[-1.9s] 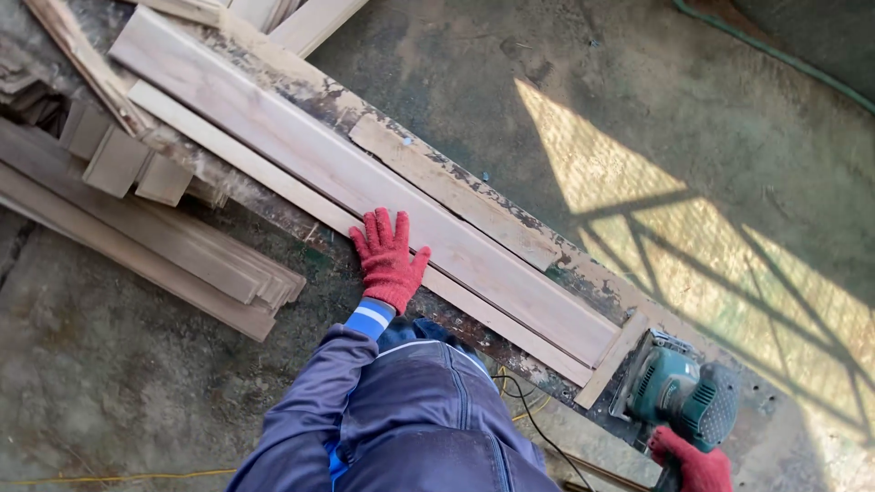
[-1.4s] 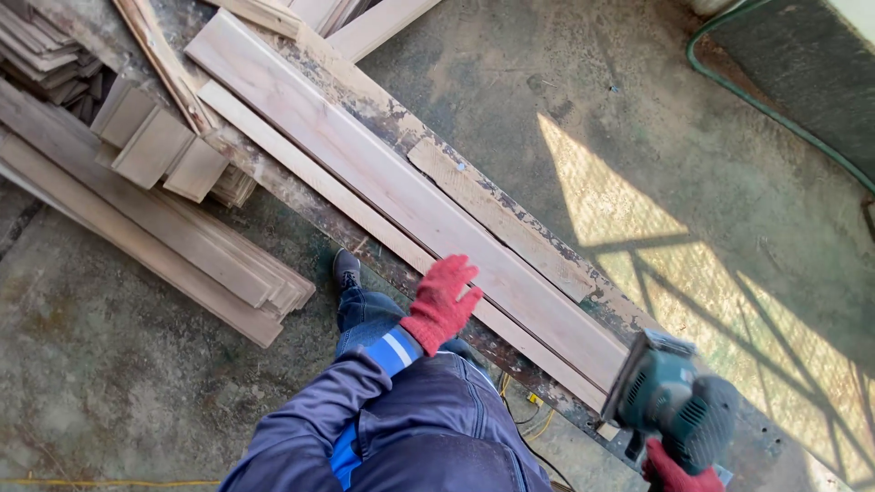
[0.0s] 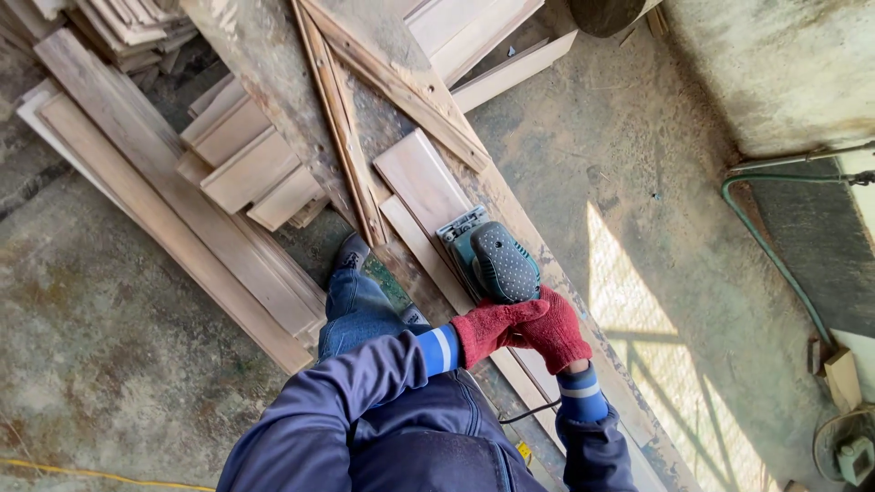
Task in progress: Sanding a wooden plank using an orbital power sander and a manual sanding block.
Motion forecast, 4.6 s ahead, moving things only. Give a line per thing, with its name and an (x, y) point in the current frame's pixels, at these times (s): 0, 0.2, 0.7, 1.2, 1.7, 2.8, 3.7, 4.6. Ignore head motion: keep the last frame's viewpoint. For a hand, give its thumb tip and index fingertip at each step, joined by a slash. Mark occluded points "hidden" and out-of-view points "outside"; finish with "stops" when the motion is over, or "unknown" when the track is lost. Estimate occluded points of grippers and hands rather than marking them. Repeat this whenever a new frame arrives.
teal orbital power sander: (492, 260) (472, 230) (418, 163) (463, 204) (560, 307) (473, 216) (436, 160) (519, 286)
left hand: (541, 306)/(537, 300) (518, 278)/(515, 273) (472, 206)/(466, 205) (508, 256)/(504, 256) (583, 364)/(586, 371) (521, 270)/(510, 271) (480, 207)/(475, 212) (570, 346)/(553, 333)
right hand: (517, 297)/(520, 300) (495, 272)/(502, 274) (454, 199)/(450, 200) (479, 244)/(485, 253) (569, 350)/(564, 355) (490, 256)/(497, 264) (453, 198)/(460, 207) (540, 328)/(536, 330)

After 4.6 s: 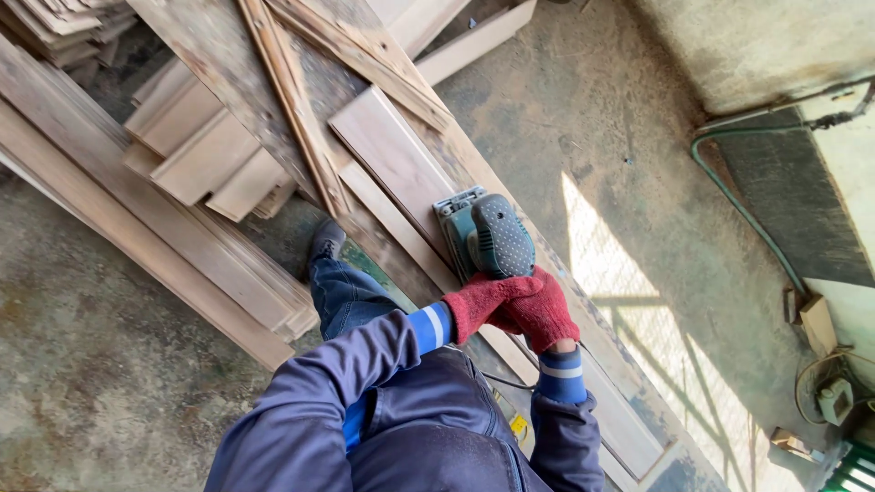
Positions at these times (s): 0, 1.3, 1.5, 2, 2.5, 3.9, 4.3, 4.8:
teal orbital power sander: (489, 236) (509, 289) (476, 258) (503, 273) (605, 380) (537, 301) (469, 227) (471, 239)
left hand: (546, 289)/(528, 283) (554, 346)/(547, 336) (528, 306)/(517, 298) (549, 325)/(536, 311) (668, 458)/(625, 423) (591, 356)/(563, 337) (517, 272)/(508, 267) (525, 286)/(509, 277)
right hand: (514, 275)/(511, 280) (527, 329)/(530, 333) (512, 301)/(502, 302) (532, 320)/(523, 320) (623, 424)/(610, 423) (558, 341)/(551, 345) (506, 265)/(496, 270) (501, 284)/(498, 284)

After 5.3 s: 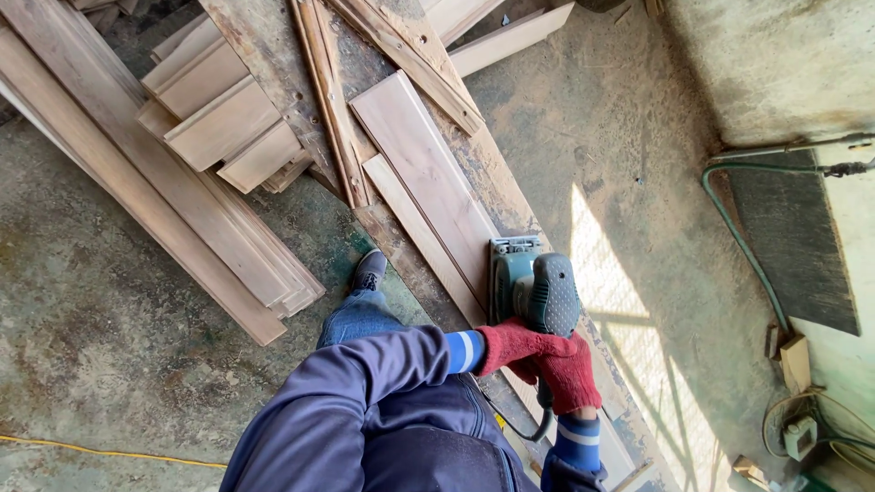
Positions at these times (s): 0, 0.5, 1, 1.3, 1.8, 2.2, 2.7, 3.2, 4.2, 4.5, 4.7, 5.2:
teal orbital power sander: (536, 287) (466, 199) (442, 161) (475, 208) (555, 345) (608, 449) (629, 478) (568, 401) outside outside outside (618, 471)
left hand: (566, 349)/(557, 350) (521, 248)/(499, 248) (495, 214)/(485, 215) (521, 266)/(505, 260) (601, 417)/(578, 399) outside outside (610, 467)/(576, 450) outside outside outside outside
right hand: (533, 343)/(543, 337) (498, 244)/(494, 249) (472, 213)/(474, 208) (502, 252)/(494, 254) (567, 389)/(557, 388) outside outside (580, 445)/(561, 433) outside outside outside outside

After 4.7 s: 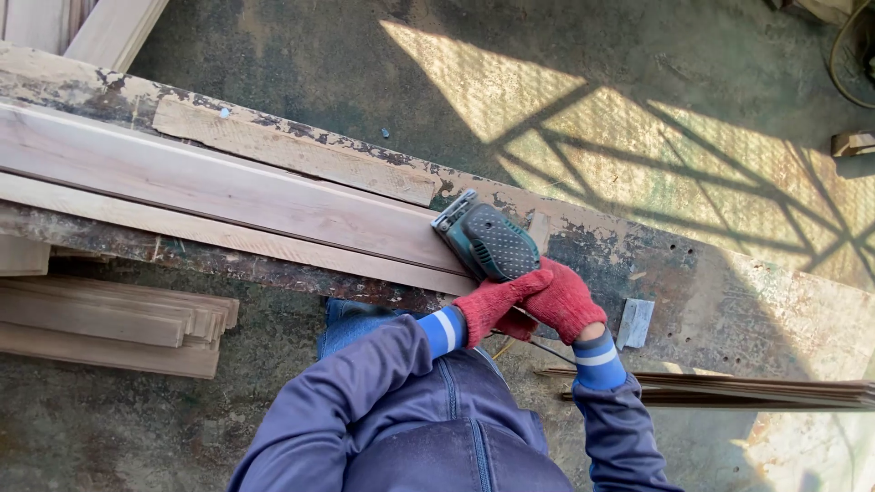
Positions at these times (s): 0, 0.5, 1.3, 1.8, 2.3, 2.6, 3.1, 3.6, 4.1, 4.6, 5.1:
teal orbital power sander: (487, 241) (419, 231) (427, 224) (489, 232) (433, 236) (478, 235) (409, 227) (281, 202) (260, 203) (408, 234) (400, 229)
left hand: (547, 278)/(536, 289) (488, 250)/(487, 266) (498, 241)/(503, 267) (553, 262)/(556, 277) (507, 256)/(516, 280) (543, 266)/(544, 280) (476, 247)/(488, 264) (346, 213)/(370, 231) (322, 213)/(344, 232) (468, 263)/(481, 287) (461, 256)/(473, 278)
right hand: (530, 273)/(521, 277) (471, 257)/(470, 254) (476, 256)/(478, 246) (536, 266)/(530, 249) (482, 269)/(484, 254) (519, 279)/(520, 270) (448, 260)/(458, 248) (321, 233)/(345, 219) (307, 224)/(315, 219) (437, 276)/(445, 272) (426, 277)/(437, 268)

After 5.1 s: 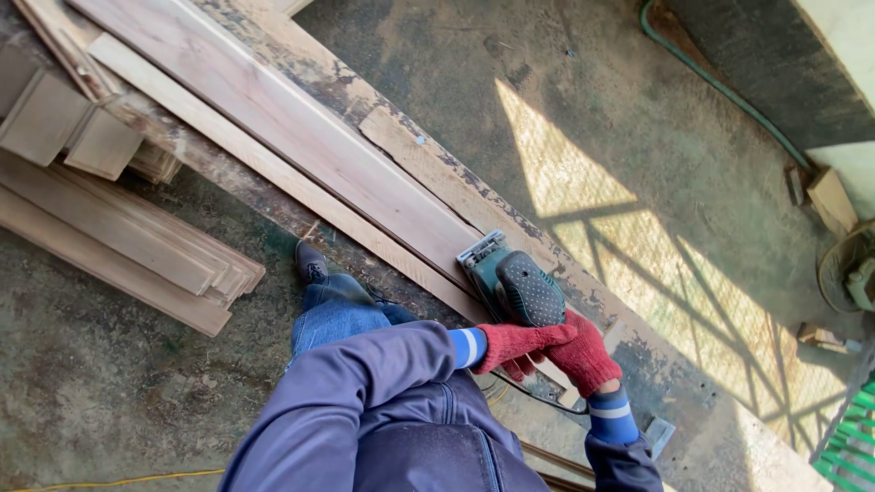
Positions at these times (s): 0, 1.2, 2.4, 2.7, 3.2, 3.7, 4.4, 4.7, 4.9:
teal orbital power sander: (514, 283) (222, 57) (256, 78) (140, 11) (145, 6) (317, 104) (232, 83) (233, 74) (258, 70)
left hand: (561, 331)/(552, 352) (273, 66)/(290, 94) (305, 91)/(319, 127) (192, 14)/(219, 52) (190, 12)/(224, 58) (360, 133)/(358, 175) (284, 117)/(306, 137) (264, 93)/(294, 112) (255, 76)/(296, 121)
right hand: (537, 340)/(541, 333) (276, 83)/(285, 93) (282, 97)/(306, 114) (182, 33)/(212, 49) (181, 21)/(204, 45) (321, 136)/(338, 156) (253, 108)/(274, 119) (268, 112)/(293, 110) (297, 124)/(313, 127)

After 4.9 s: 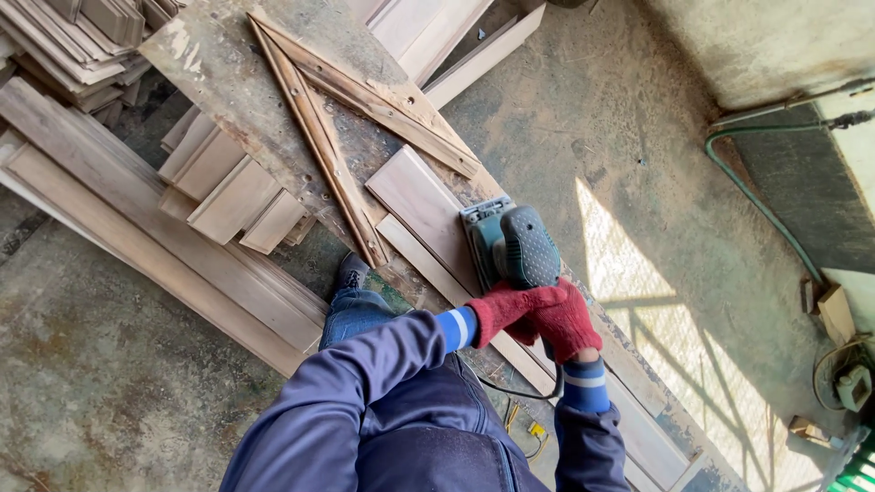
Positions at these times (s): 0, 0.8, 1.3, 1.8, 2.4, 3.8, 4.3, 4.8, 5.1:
teal orbital power sander: (513, 246) (485, 269) (500, 248) (478, 241) (423, 209) (546, 302) (491, 291) (577, 365) (631, 428)
left hand: (558, 296)/(550, 310) (537, 319)/(517, 311) (551, 305)/(535, 306) (535, 283)/(523, 297) (486, 236)/(486, 253) (588, 353)/(570, 367) (499, 321)/(502, 329) (585, 403)/(579, 406) (646, 479)/(619, 458)
right hand: (532, 297)/(531, 290) (504, 316)/(513, 316) (525, 299)/(520, 298) (516, 282)/(512, 286) (470, 248)/(461, 246) (575, 353)/(577, 338) (531, 343)/(519, 336) (614, 427)/(596, 413) outside/(649, 475)

